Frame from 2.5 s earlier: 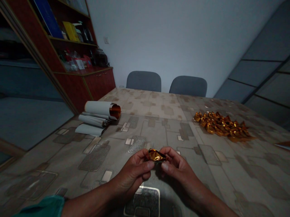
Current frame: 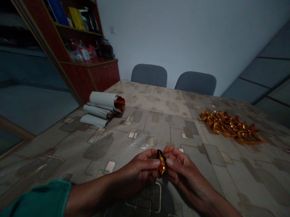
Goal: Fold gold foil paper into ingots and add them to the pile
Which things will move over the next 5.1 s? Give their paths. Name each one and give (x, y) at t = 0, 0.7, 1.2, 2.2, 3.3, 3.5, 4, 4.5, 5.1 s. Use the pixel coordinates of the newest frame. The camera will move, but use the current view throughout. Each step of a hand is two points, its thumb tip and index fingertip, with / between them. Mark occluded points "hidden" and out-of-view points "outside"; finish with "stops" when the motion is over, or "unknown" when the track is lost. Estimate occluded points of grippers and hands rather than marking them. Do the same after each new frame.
left hand: (162, 162)/(162, 158) (163, 164)/(161, 160) (164, 165)/(161, 160) (163, 159)/(157, 157) (161, 160)/(160, 158) (163, 163)/(160, 160) (164, 163)/(159, 163) (164, 163)/(158, 163) (162, 159)/(157, 158)
right hand: (167, 159)/(165, 155) (166, 162)/(167, 162) (166, 161)/(163, 153) (163, 161)/(161, 158) (167, 159)/(163, 153) (163, 163)/(162, 157) (161, 162)/(164, 159) (161, 163)/(163, 157) (168, 155)/(163, 153)

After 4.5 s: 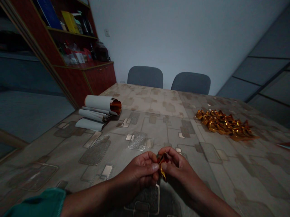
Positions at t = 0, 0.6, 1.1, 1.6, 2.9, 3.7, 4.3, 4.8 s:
gold foil ingot: (162, 166) (161, 162) (161, 164) (158, 164) (159, 165) (162, 156) (160, 155) (159, 155)
left hand: (161, 164)/(156, 164) (159, 160)/(154, 160) (159, 163)/(154, 161) (156, 162)/(159, 158) (158, 165)/(164, 159) (159, 162)/(162, 154) (158, 159)/(161, 156) (156, 156)/(155, 151)
right hand: (158, 164)/(160, 158) (165, 156)/(160, 154) (160, 161)/(159, 157) (167, 157)/(160, 154) (163, 168)/(160, 162) (159, 164)/(159, 156) (161, 163)/(154, 153) (159, 164)/(153, 155)

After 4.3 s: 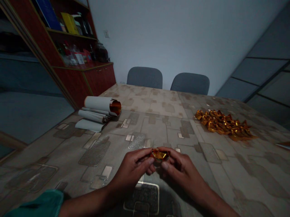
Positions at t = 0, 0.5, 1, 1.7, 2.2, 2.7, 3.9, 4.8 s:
gold foil ingot: (159, 155) (159, 156) (158, 159) (158, 165) (159, 169) (157, 170) (158, 169) (159, 169)
left hand: (158, 159)/(161, 157) (156, 156)/(154, 151) (157, 159)/(161, 156) (159, 161)/(166, 155) (158, 163)/(162, 152) (161, 172)/(158, 161) (159, 167)/(160, 159) (159, 166)/(159, 158)
right hand: (160, 163)/(154, 153) (158, 165)/(153, 155) (156, 171)/(153, 170) (154, 175)/(152, 167) (156, 166)/(161, 162) (156, 169)/(160, 165) (157, 168)/(161, 163) (158, 168)/(161, 162)

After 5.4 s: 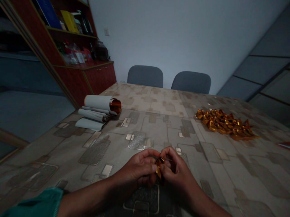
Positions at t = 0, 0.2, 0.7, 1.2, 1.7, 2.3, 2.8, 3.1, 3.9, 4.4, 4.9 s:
gold foil ingot: (159, 169) (159, 165) (159, 154) (160, 155) (160, 155) (158, 157) (158, 156) (157, 154) (181, 131) (208, 132) (204, 127)
left hand: (160, 165)/(160, 157) (158, 161)/(160, 155) (156, 157)/(152, 151) (155, 158)/(157, 154) (155, 155)/(154, 151) (155, 156)/(153, 152) (155, 156)/(154, 152) (155, 157)/(154, 151) (152, 156)/(155, 147) (151, 158)/(158, 153) (151, 158)/(157, 153)
right hand: (156, 166)/(161, 162) (159, 159)/(162, 161) (157, 163)/(156, 153) (161, 162)/(161, 156) (159, 161)/(161, 162) (158, 164)/(156, 166) (157, 166)/(152, 165) (161, 163)/(160, 162) (184, 137)/(182, 135) (209, 134)/(210, 135) (208, 135)/(209, 131)

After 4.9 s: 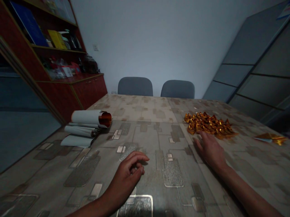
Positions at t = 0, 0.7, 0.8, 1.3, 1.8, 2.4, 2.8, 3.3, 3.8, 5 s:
gold foil ingot: (192, 130) (193, 129) (190, 129) (219, 139) (213, 134) (214, 135) (213, 133) hidden hidden hidden
gold foil sheet with white back: (91, 117) (91, 117) (91, 117) (91, 117) (91, 117) (91, 117) (91, 117) (91, 117) hidden (163, 176)
left hand: (143, 168)/(149, 163) (143, 168)/(149, 164) (143, 168)/(149, 164) (143, 168)/(149, 164) (142, 167)/(148, 163) (142, 167)/(148, 163) (142, 168)/(148, 163) (142, 158)/(146, 160) unknown
right hand: (196, 137)/(197, 133) (193, 131)/(194, 130) (191, 132)/(192, 130) (221, 143)/(222, 142) (215, 137)/(216, 136) (215, 138)/(218, 137) (214, 139)/(214, 138) (164, 150)/(161, 153) (152, 158)/(149, 165) (173, 133)/(163, 136)

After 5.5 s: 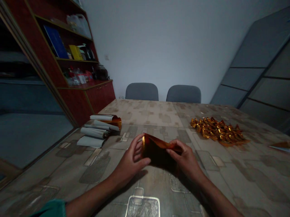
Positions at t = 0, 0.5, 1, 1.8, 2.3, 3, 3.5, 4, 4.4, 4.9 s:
gold foil sheet with white back: (159, 152) (159, 167) (160, 170) (161, 170) (161, 171) (162, 171) (162, 171) (161, 167) stops
left hand: (147, 155)/(145, 136) (146, 175)/(155, 174) (148, 179)/(150, 182) (145, 170)/(152, 162) outside/(167, 179) (155, 214)/(167, 183) (152, 214)/(165, 182) (150, 211)/(166, 181) (151, 212)/(167, 179) (137, 208)/(152, 178)
right hand: (168, 150)/(169, 151) (177, 174)/(170, 176) (176, 179)/(177, 184) (173, 167)/(178, 173) (173, 166)/(176, 172) (173, 162)/(178, 170) (172, 162)/(177, 168) (165, 176)/(161, 179) (168, 183)/(164, 179) (178, 186)/(172, 183)

